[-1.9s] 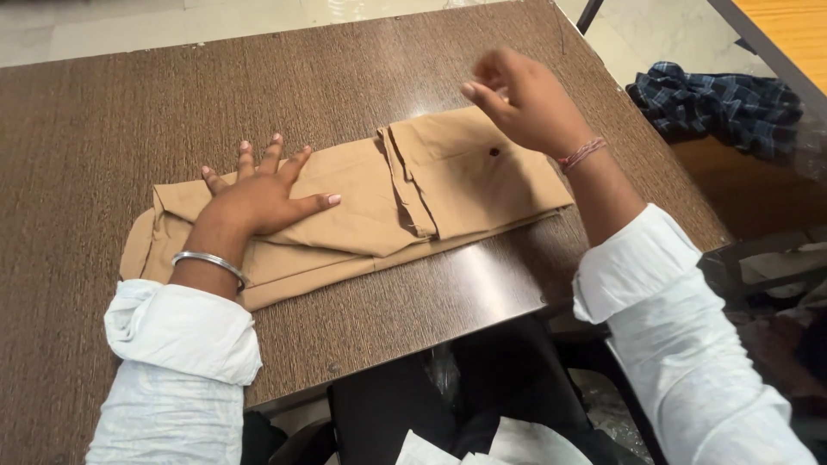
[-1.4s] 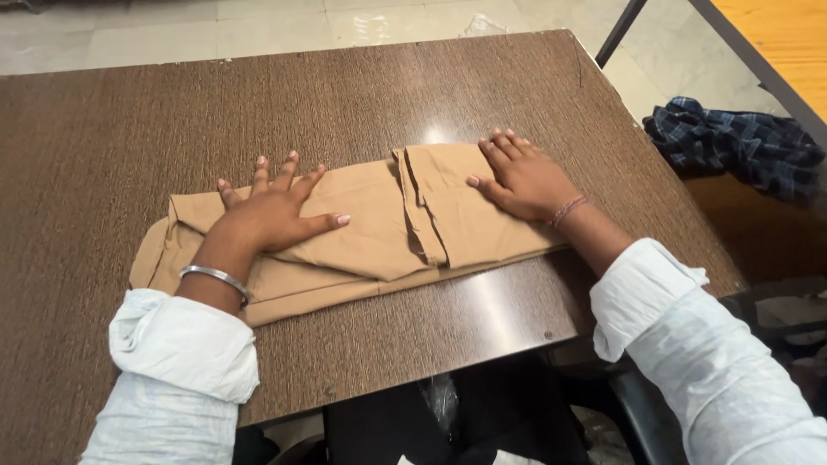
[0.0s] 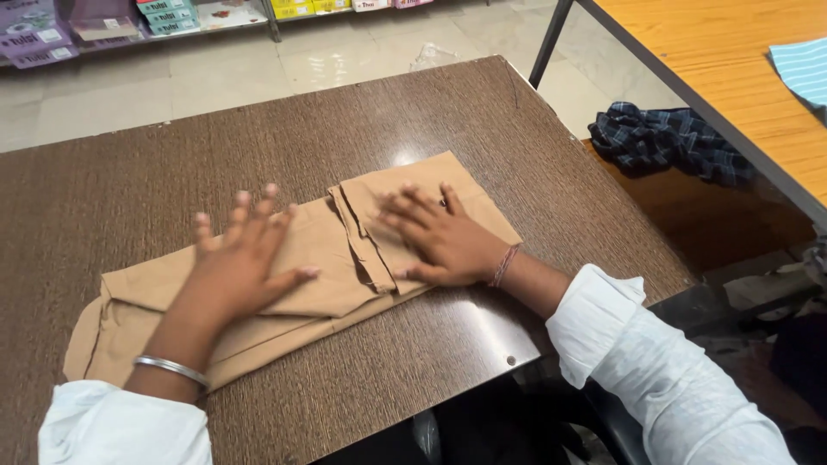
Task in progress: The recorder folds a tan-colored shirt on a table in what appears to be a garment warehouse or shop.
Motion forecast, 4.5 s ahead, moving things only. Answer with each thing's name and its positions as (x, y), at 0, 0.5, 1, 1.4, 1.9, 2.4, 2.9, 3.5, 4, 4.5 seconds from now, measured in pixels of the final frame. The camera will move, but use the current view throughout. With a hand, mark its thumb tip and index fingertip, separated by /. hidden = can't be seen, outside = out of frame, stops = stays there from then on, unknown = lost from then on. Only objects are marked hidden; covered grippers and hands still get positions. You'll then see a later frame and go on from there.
left hand: (315, 264)/(295, 200) (399, 347)/(404, 278) (397, 351)/(405, 286) (394, 352)/(401, 284) (394, 348)/(397, 285) (395, 348)/(405, 290) (394, 346)/(398, 295) (392, 338)/(384, 305) (390, 339)/(373, 309) (388, 338)/(371, 309)
right hand: (398, 264)/(382, 207) (400, 300)/(372, 229) (400, 304)/(371, 224) (407, 246)/(389, 196) (434, 198)/(432, 168) (432, 198)/(430, 168) (430, 199)/(430, 169) (430, 200)/(429, 170) (433, 197)/(437, 163) (462, 176)/(480, 177)

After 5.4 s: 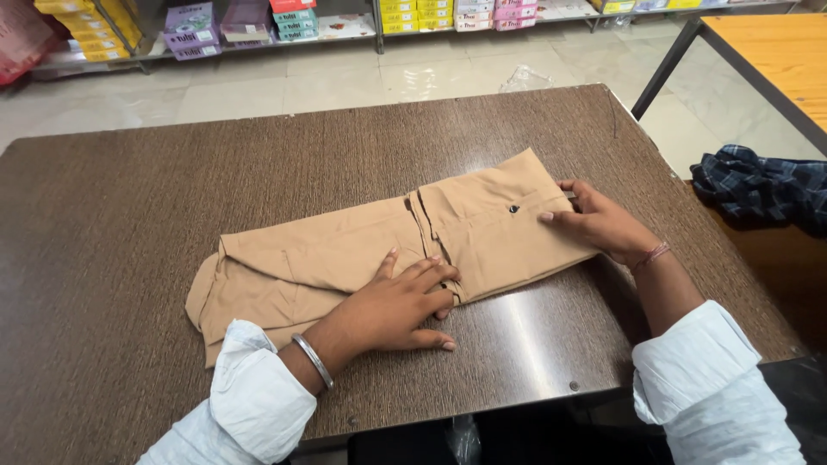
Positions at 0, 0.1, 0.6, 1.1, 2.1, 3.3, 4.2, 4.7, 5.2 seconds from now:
tan shirt: (385, 245) (386, 245) (388, 242) (399, 241) (436, 240) (459, 250) (424, 253) (469, 256) (509, 245)
left hand: (451, 349)/(432, 316) (451, 348)/(432, 316) (450, 347)/(432, 314) (453, 350)/(442, 315) (435, 251)/(448, 212) (439, 194)/(459, 171) (352, 256)/(372, 233) (413, 226)/(429, 199) (472, 197)/(488, 175)
right hand: (543, 215)/(551, 189) (544, 214)/(548, 189) (564, 201)/(552, 174) (574, 193)/(561, 158) (552, 217)/(522, 160) (520, 189)/(519, 167) (511, 208)/(500, 179) (526, 292)/(536, 225) (553, 253)/(561, 207)

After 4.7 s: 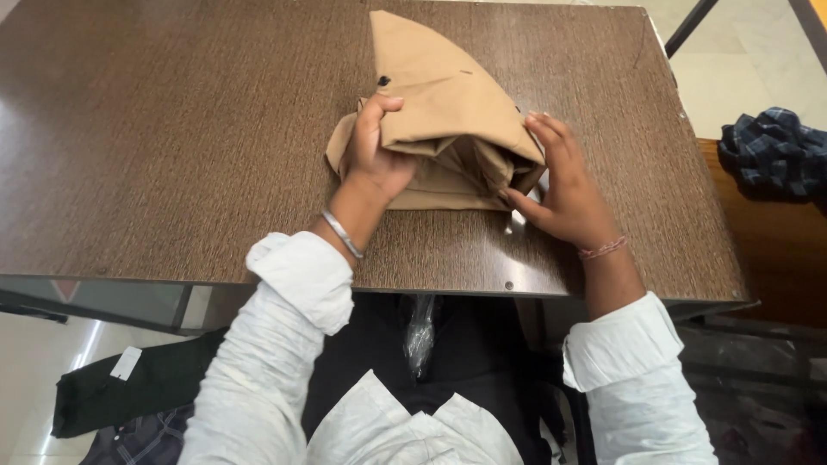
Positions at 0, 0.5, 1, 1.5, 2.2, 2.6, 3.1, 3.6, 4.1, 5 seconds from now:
tan shirt: (442, 127) (491, 128) (455, 138) (435, 145) (424, 150) (417, 152) (421, 147) (423, 137) (439, 125) (457, 108)
left hand: (399, 101)/(425, 82) (469, 83)/(493, 66) (403, 134)/(403, 111) (379, 151)/(362, 104) (353, 144)/(354, 118) (383, 186)/(376, 153) (384, 195)/(381, 179) (370, 167)/(369, 151) (378, 173)/(373, 160) (375, 155)/(380, 147)
right hand: (504, 194)/(527, 118) (545, 163)/(565, 112) (522, 180)/(508, 130) (516, 193)/(515, 123) (508, 197)/(492, 148) (469, 216)/(464, 176) (485, 202)/(479, 191) (499, 171)/(495, 165) (491, 187)/(486, 173) (500, 193)/(492, 181)

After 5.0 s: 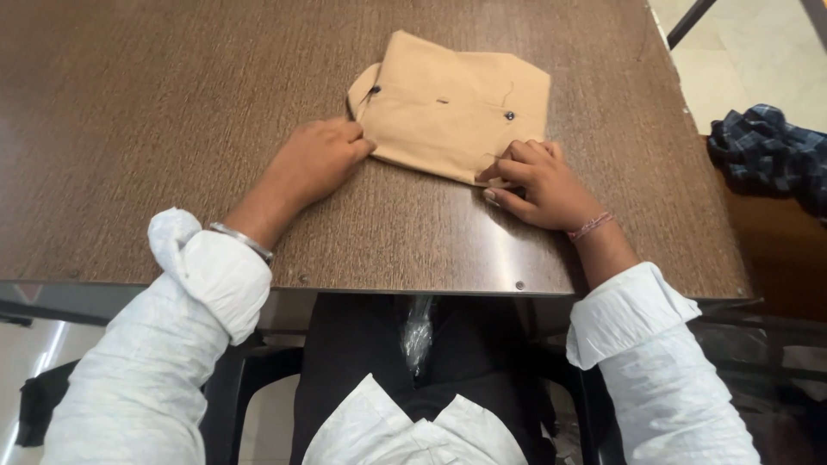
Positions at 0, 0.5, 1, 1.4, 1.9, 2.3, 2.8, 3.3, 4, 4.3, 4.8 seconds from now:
tan shirt: (452, 110) (444, 129) (451, 137) (464, 111) stops
left hand: (362, 154)/(367, 145) (381, 188)/(374, 177) (437, 101)/(432, 65) (442, 116)/(426, 82) (442, 119)/(428, 88) (430, 104)/(416, 76) (460, 148)/(453, 102) (446, 180)/(452, 101) (445, 191)/(459, 103) (453, 167)/(452, 105) (394, 89)/(375, 68)
right hand: (491, 196)/(483, 183) (495, 165)/(499, 157) (440, 128)/(454, 70) (446, 124)/(459, 87) (476, 109)/(486, 85) (480, 113)/(497, 68) (454, 158)/(466, 95) (469, 176)/(467, 98) (467, 167)/(469, 100) (471, 153)/(473, 101) (478, 133)/(486, 94)

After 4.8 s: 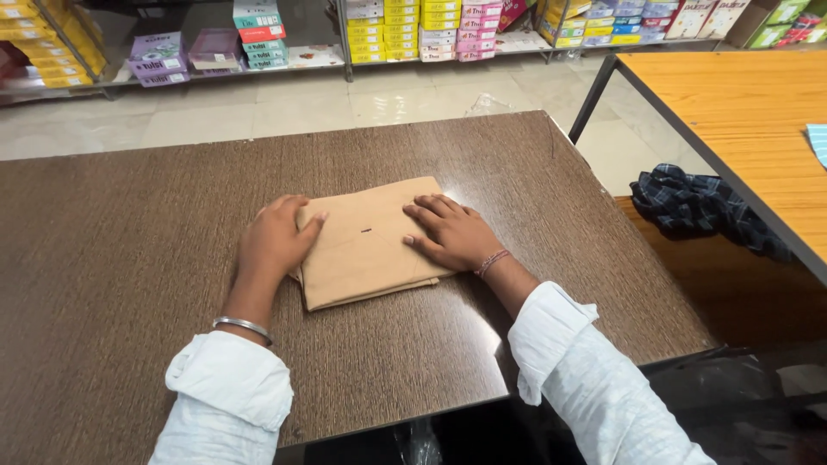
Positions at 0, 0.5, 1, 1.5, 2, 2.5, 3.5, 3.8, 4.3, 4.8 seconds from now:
tan shirt: (375, 242) (375, 241) (377, 237) (385, 234) (380, 221) (382, 216) (378, 193) (379, 189) (378, 178) (376, 172)
left hand: (328, 217)/(309, 202) (314, 220)/(282, 237) (325, 216)/(290, 214) (337, 237)/(303, 188) (330, 222)/(292, 172) (326, 218)/(292, 171) (319, 204)/(303, 181) (318, 202)/(300, 185) (316, 199)/(293, 181) (313, 200)/(300, 191)
right hand: (408, 240)/(409, 206) (426, 206)/(446, 187) (431, 204)/(451, 210) (440, 198)/(456, 199) (438, 202)/(448, 188) (440, 202)/(442, 184) (445, 188)/(452, 164) stops

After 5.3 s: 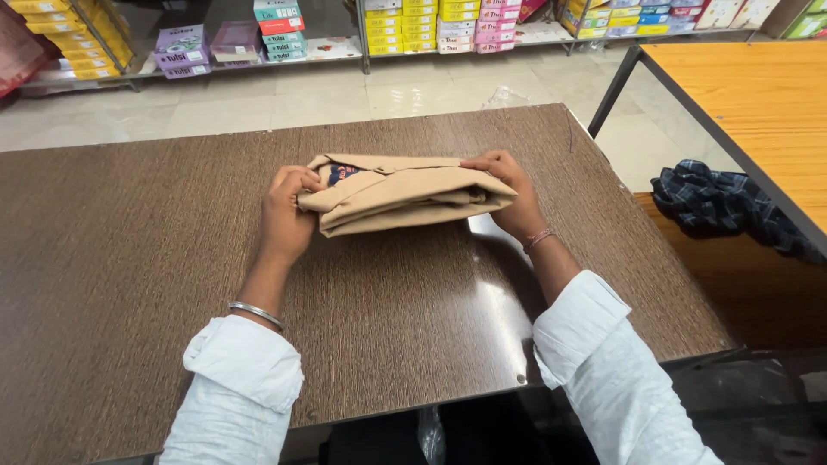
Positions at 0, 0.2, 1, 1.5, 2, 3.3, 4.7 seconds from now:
tan shirt: (404, 191) (405, 184) (404, 195) (403, 195) (401, 193) (406, 193) (407, 239)
left hand: (320, 197)/(321, 189) (314, 198)/(319, 186) (357, 241)/(360, 226) (348, 243)/(358, 227) (344, 237)/(353, 224) (343, 234)/(343, 229) (318, 227)/(325, 219)
right hand: (468, 184)/(463, 165) (463, 186)/(461, 164) (443, 246)/(435, 218) (456, 237)/(450, 220) (460, 229)/(454, 214) (461, 234)/(452, 219) (389, 314)/(382, 308)

